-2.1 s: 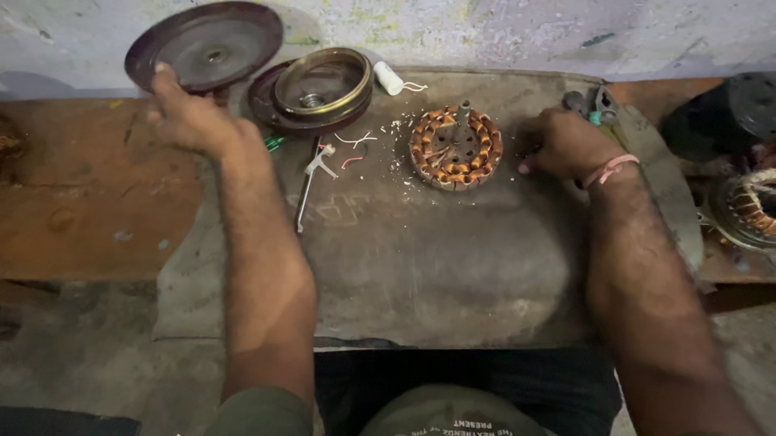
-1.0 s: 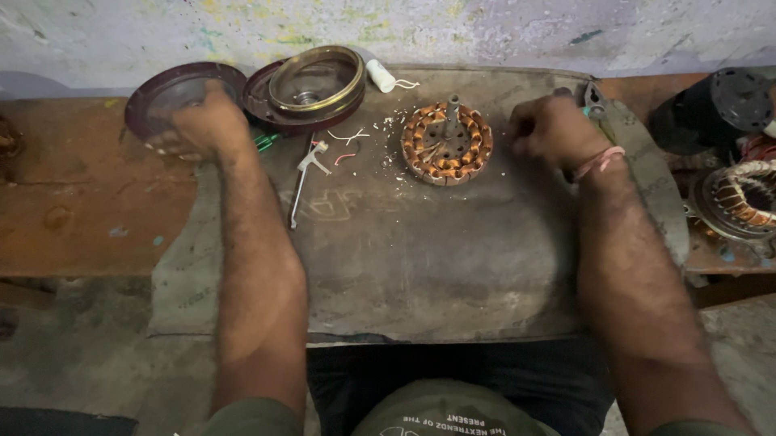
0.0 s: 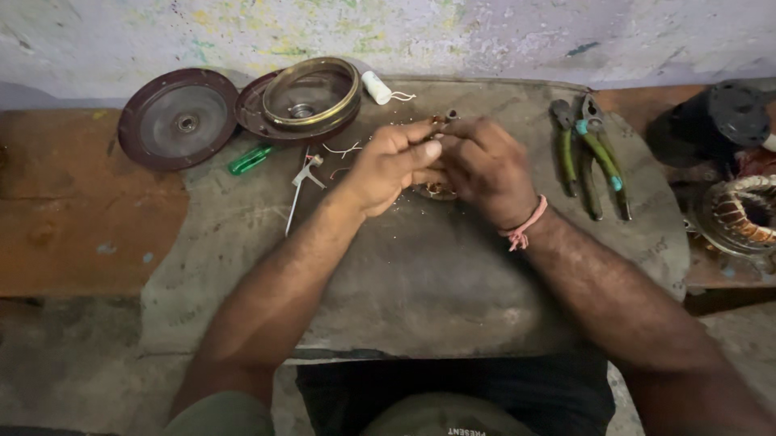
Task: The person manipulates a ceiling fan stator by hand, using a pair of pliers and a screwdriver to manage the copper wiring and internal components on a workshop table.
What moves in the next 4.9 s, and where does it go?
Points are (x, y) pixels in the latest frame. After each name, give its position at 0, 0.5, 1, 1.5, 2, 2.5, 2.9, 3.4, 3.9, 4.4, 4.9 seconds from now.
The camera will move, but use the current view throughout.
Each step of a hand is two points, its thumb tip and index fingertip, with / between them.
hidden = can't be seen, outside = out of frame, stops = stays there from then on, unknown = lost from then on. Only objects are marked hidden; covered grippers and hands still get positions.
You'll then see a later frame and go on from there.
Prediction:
brass-coloured rotor ring: (310, 93) (310, 93) (310, 93) (317, 91) (298, 74) (300, 94) (299, 94) (304, 97) (300, 96) (296, 106) (296, 106)
left hand: (433, 141)/(453, 135) (402, 117)/(424, 134) (307, 63)/(313, 43) (345, 120)/(333, 106) (319, 98)/(316, 94) (327, 114)/(322, 106) (325, 117)/(318, 112) (330, 123)/(327, 120) (320, 125)/(319, 115) (394, 98)/(402, 81) (352, 40)/(348, 33)
right hand: (443, 153)/(441, 136) (431, 185)/(405, 165) (503, 105)/(507, 93) (495, 109)/(500, 98) (495, 112)/(498, 104) (494, 112)/(499, 105) (494, 114)/(500, 104) (496, 113)/(501, 104) (498, 112)/(504, 106) stops

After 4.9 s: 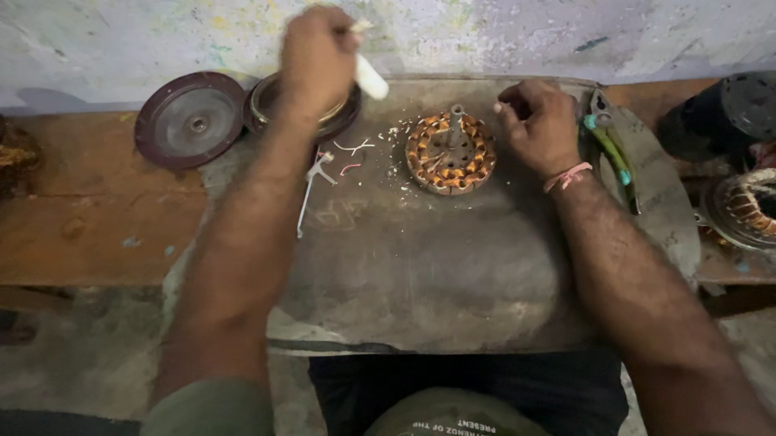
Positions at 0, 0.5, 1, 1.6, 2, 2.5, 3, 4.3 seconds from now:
white capacitor with wires: (370, 78) (306, 89) stops
small grey forked bracket: (320, 165) (322, 165) (326, 140) (306, 105) stops
left hand: (352, 38)/(348, 31) (326, 144)/(315, 136) (316, 146)/(314, 133) (390, 173)/(390, 157) (387, 163)/(383, 157) (392, 172)/(393, 168) (371, 147)/(372, 140) (202, 144)/(200, 136)

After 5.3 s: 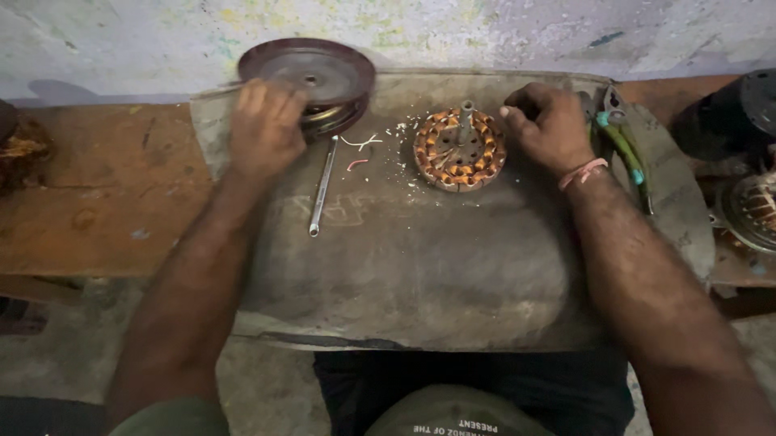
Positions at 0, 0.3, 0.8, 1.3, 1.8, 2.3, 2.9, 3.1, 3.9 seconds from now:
copper-wound fan stator with shaft: (460, 149) (460, 149) (460, 149) (463, 141) (465, 124) (465, 97) (467, 105) stops
left hand: (295, 116)/(304, 91) (306, 119)/(308, 104) (418, 132)/(412, 101) (444, 119)/(424, 121) (446, 106)/(432, 97) (447, 108)/(446, 76) (467, 127)/(467, 73) (467, 123)/(470, 82) (470, 121)/(466, 81)
right hand: (507, 110)/(514, 104) (506, 110)/(511, 106) (541, 85)/(550, 85) (498, 111)/(504, 111) (494, 118)/(501, 88) (488, 121)/(508, 87) (487, 126)/(500, 82) (488, 128)/(493, 88) (482, 123)/(495, 86)

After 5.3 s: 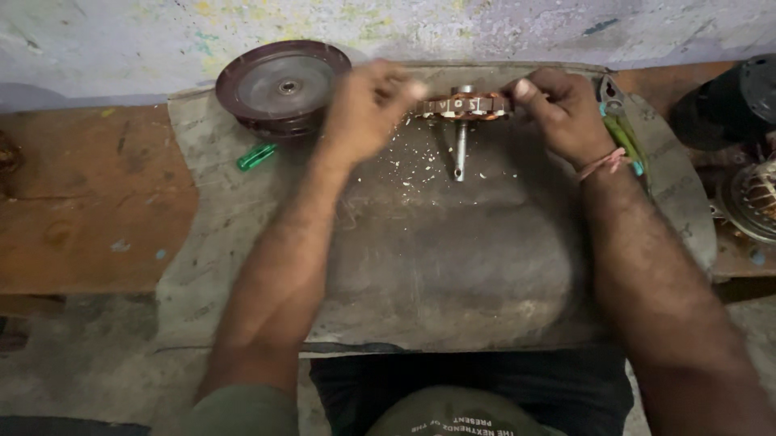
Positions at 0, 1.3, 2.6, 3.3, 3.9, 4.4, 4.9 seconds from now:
green cutting pliers with teal tape: (616, 125) (592, 103) (529, 116) (543, 100) (531, 108) (532, 105) (566, 82)
left hand: (419, 85)/(401, 68) (484, 167)/(456, 158) (455, 103)/(448, 61) (469, 158)/(429, 67) (434, 110)/(417, 69) (430, 96)/(425, 77) (472, 169)/(454, 73)
right hand: (517, 88)/(509, 92) (583, 97)/(608, 77) (515, 111)/(535, 75) (526, 105)/(541, 65) (517, 115)/(523, 70) (521, 112)/(518, 67) (539, 86)/(525, 78)

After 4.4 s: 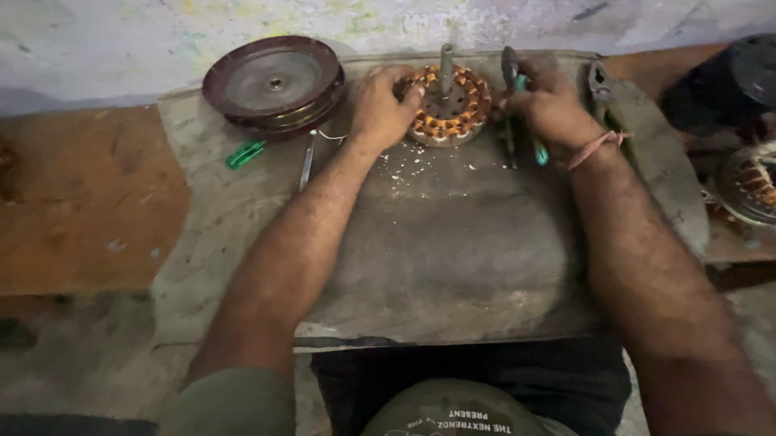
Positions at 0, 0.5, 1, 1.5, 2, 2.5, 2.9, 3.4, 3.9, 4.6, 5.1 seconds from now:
copper-wound fan stator with shaft: (445, 104) (453, 105) (427, 96) stops
green cutting pliers with teal tape: (518, 97) (549, 72) (548, 56) (495, 132) (490, 144) (492, 138) (495, 133) (488, 137) (511, 122) (503, 130) (500, 142)
left hand: (417, 91)/(412, 71) (461, 163)/(440, 67) (445, 140)/(415, 63) (446, 134)/(403, 61) (443, 136)/(408, 64) (443, 140)/(410, 62) (442, 145)/(411, 64) (443, 141)/(411, 61) (445, 140)/(411, 60) (440, 143)/(405, 62) (440, 148)/(404, 60)
right hand: (507, 104)/(504, 59) (523, 77)/(510, 70) (511, 108)/(544, 42) (495, 163)/(492, 160) (512, 160)/(497, 170) (517, 140)/(495, 164) (514, 123)/(503, 153) (490, 166)/(522, 170) (521, 162)/(538, 135) (489, 155)/(517, 163) (516, 149)/(508, 155)

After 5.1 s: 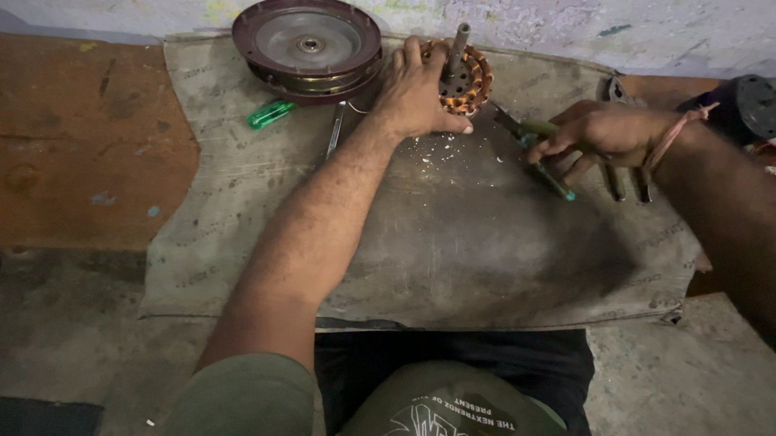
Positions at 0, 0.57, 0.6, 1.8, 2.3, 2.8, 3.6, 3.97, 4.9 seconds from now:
green cutting pliers with teal tape: (527, 137) (522, 135) (522, 135) (527, 135) (521, 134) (520, 136) (517, 127) (525, 126) (562, 116)
left hand: (465, 136)/(441, 41) (464, 137)/(443, 42) (464, 137)/(443, 41) (465, 134)/(439, 45) (466, 137)/(439, 47) (467, 135)/(438, 48) (466, 130)/(429, 55) (467, 132)/(435, 44) (473, 131)/(439, 51)
right hand: (545, 145)/(531, 151) (539, 136)/(525, 151) (538, 136)/(525, 152) (534, 133)/(535, 133) (524, 136)/(519, 139) (525, 140)/(518, 152) (508, 162)/(520, 146) (529, 154)/(539, 119) (494, 122)/(495, 81)

